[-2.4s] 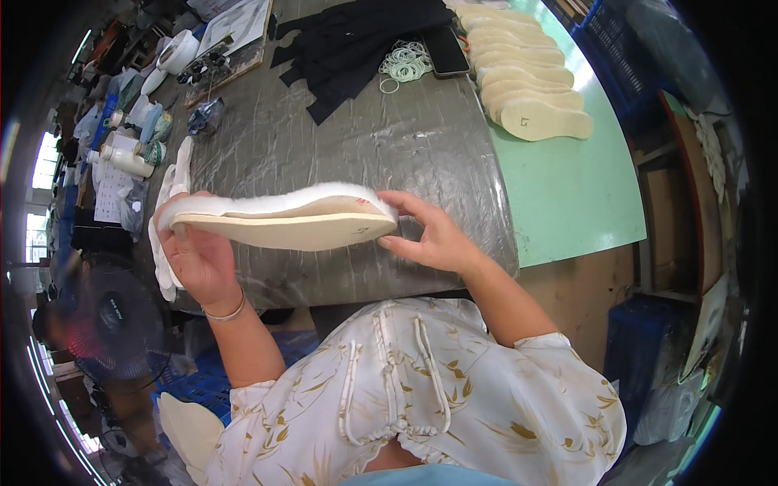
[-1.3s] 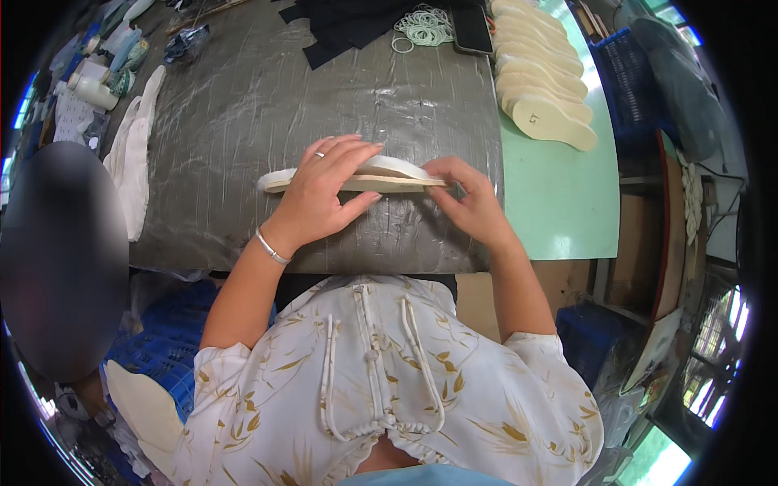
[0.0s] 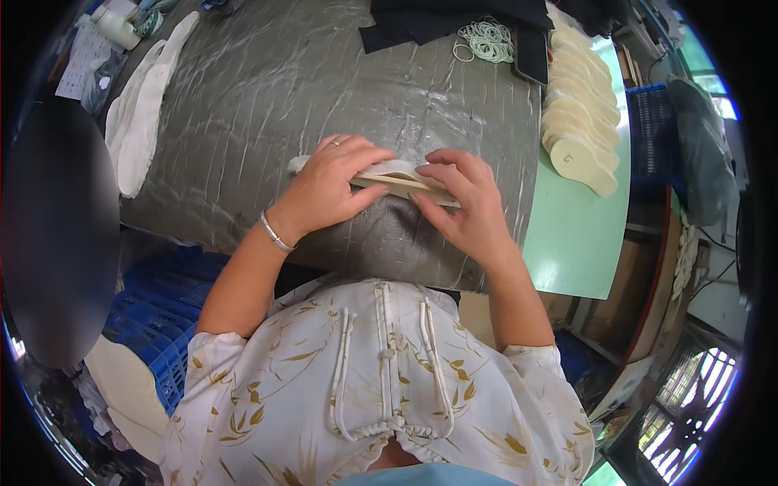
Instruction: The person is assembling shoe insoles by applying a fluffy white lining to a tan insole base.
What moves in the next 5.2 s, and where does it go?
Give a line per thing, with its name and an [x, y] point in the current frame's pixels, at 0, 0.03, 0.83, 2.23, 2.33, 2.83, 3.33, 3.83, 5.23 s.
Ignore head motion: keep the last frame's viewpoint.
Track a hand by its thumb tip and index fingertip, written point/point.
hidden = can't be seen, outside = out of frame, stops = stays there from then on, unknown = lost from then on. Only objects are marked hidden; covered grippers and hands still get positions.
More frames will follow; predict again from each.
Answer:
tan insole with fluffy white lining: [379, 179] [378, 178] [384, 180] [370, 174] [371, 176] [372, 176] [382, 175] [396, 171] [400, 198]
left hand: [380, 192]/[391, 157] [381, 192]/[392, 158] [384, 187]/[387, 172] [341, 181]/[344, 150] [339, 181]/[344, 146] [334, 180]/[339, 147] [324, 183]/[329, 148] [325, 181]/[327, 149] [410, 197]/[416, 184]
right hand: [428, 201]/[431, 173] [424, 199]/[427, 172] [406, 193]/[406, 172] [363, 180]/[357, 163] [353, 183]/[346, 165] [343, 177]/[336, 165] [335, 178]/[330, 159] [461, 207]/[479, 172] [452, 208]/[457, 183]

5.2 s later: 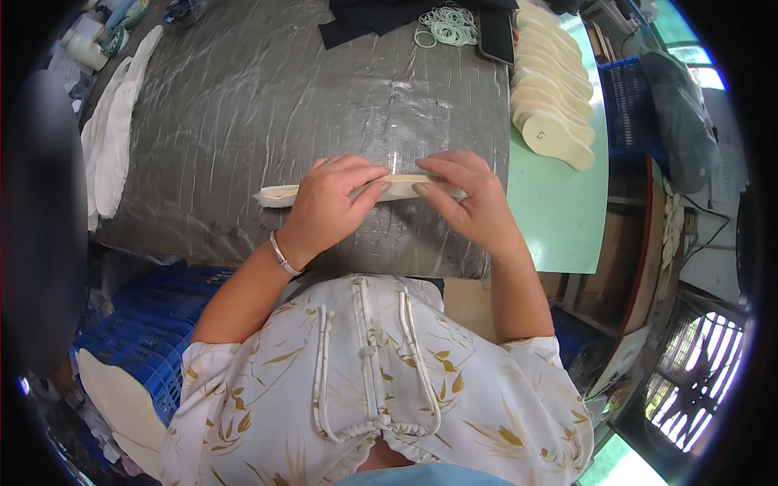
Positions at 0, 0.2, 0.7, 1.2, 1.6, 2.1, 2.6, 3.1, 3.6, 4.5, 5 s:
tan insole with fluffy white lining: [370, 190] [360, 190] [351, 193] [347, 191] [346, 189] [344, 195] [326, 191] [267, 171] [249, 172] [250, 194] [260, 179]
left hand: [379, 188]/[385, 174] [376, 192]/[377, 174] [333, 193]/[335, 185] [300, 200]/[299, 182] [289, 200]/[288, 178] [274, 203]/[275, 188] [282, 205]/[270, 163] [263, 176]/[245, 151] [249, 169]/[224, 149] [220, 115]/[245, 107] [244, 155]/[240, 101]
right hand: [423, 194]/[425, 168] [406, 186]/[406, 176] [368, 191]/[371, 182] [346, 193]/[347, 182] [327, 193]/[328, 185] [313, 198]/[311, 187] [304, 192]/[295, 182] [298, 176]/[281, 154] [286, 172]/[272, 160] [283, 150]/[278, 147] [279, 142]/[274, 126]

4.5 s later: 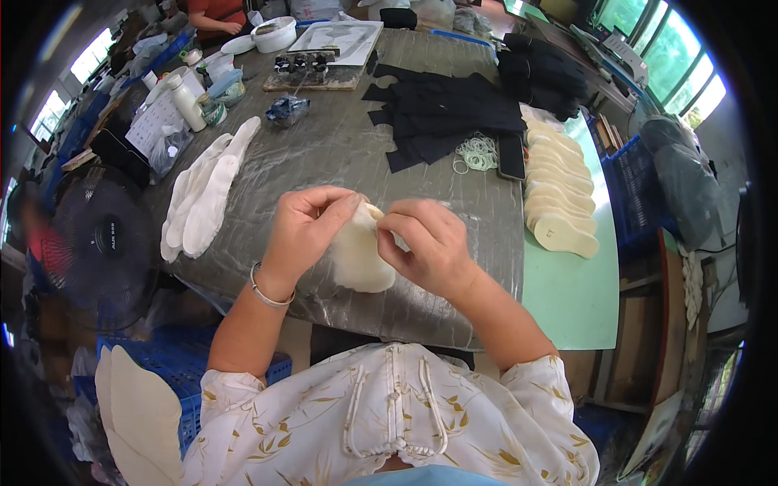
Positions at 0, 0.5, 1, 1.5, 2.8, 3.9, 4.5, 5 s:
tan insole with fluffy white lining: [362, 249] [373, 244] [388, 245] [398, 239] [418, 238] [469, 253] [499, 250] [470, 242]
left hand: [352, 203]/[362, 203] [354, 231]/[355, 199] [353, 226]/[358, 206] [354, 236]/[360, 219] [331, 201]/[341, 181] [416, 240]/[423, 229] [417, 238]/[421, 226] [369, 218]/[370, 196]
right hand: [384, 228]/[388, 223] [381, 224]/[385, 214] [382, 221]/[388, 215] [392, 221]/[402, 206] [405, 233]/[396, 231] [451, 247]/[446, 236] [458, 249]/[459, 233] [446, 246]/[440, 236]

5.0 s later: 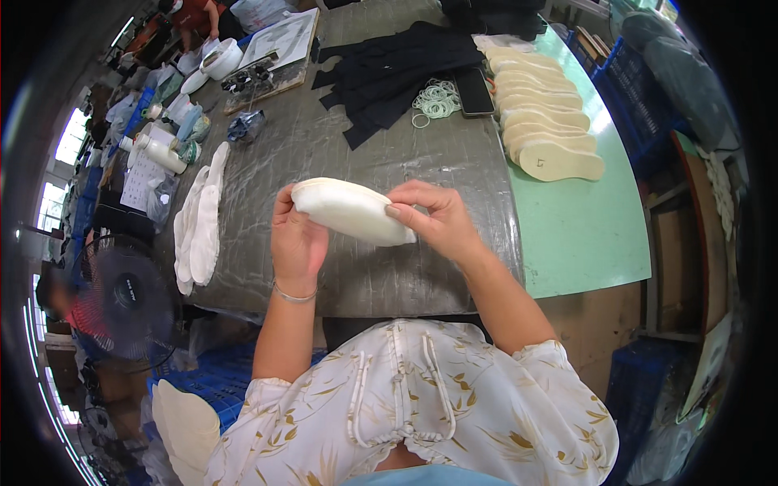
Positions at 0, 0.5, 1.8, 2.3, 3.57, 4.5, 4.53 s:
tan insole with fluffy white lining: [353, 211] [361, 206] [557, 173] stops
fluffy white lining: [204, 234] [204, 234] [204, 234] [201, 238] [411, 264] stops
left hand: [302, 209]/[297, 188] [295, 198]/[301, 178] [345, 252]/[344, 239] [209, 274]/[200, 277] [371, 264]/[378, 261] [221, 431]/[209, 435] [220, 439]/[209, 443]
right hand: [391, 212]/[385, 203] [410, 222]/[400, 214] [561, 190]/[570, 153] [572, 166]/[570, 140] [372, 248]/[375, 259] [512, 195]/[531, 203] [514, 188]/[532, 196]

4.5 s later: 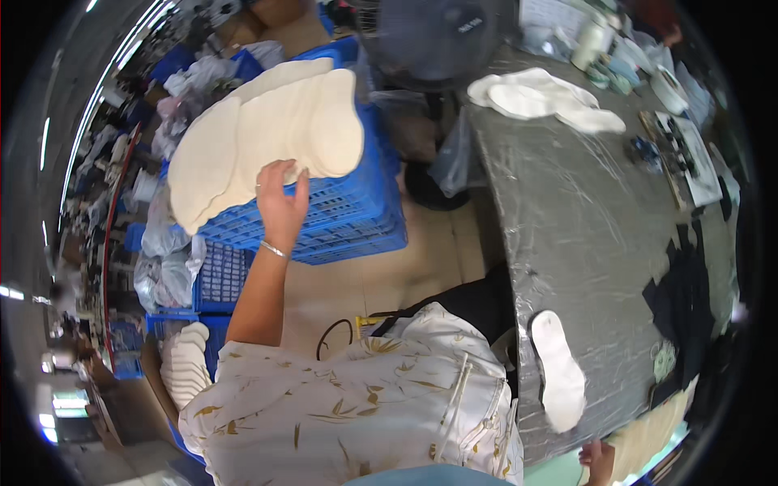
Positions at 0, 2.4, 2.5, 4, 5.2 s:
tan insole base: hidden [689, 416] [687, 413] [573, 384] [550, 374]
left hand: [302, 176]/[290, 164] [632, 283]/[627, 276] [621, 283]/[611, 285] [552, 302]/[564, 280] [531, 292]/[541, 274]

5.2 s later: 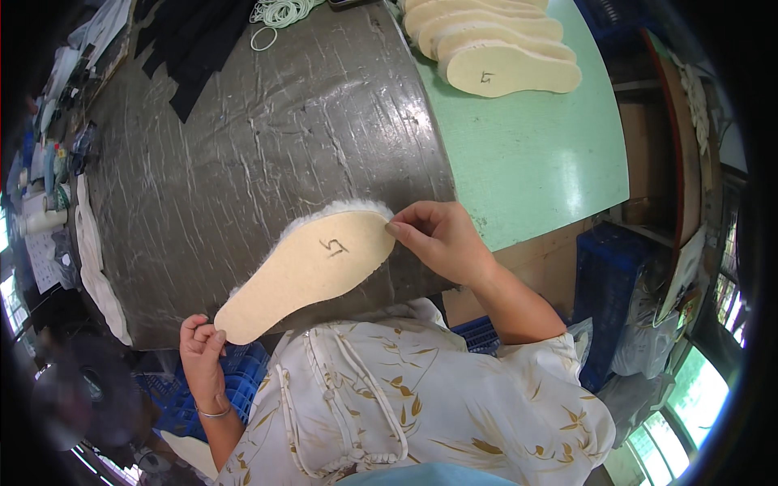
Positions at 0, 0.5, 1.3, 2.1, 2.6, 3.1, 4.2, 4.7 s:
tan insole base: [306, 270] [309, 268] [302, 273] [305, 274] [308, 275] [304, 275] [270, 284] [263, 292]
left hand: [220, 333]/[203, 317] [225, 333]/[210, 318] [236, 328]/[219, 319] [242, 327]/[227, 315] [243, 330]/[227, 316] [239, 332]/[229, 325] [242, 319]/[224, 304] [231, 311]/[214, 296]
right hand: [395, 227]/[397, 230] [391, 231]/[393, 230] [409, 223]/[410, 223] [413, 224]/[414, 222] [419, 242]/[415, 233] [407, 251]/[399, 243] [282, 299]/[261, 283] [240, 288]/[236, 281]

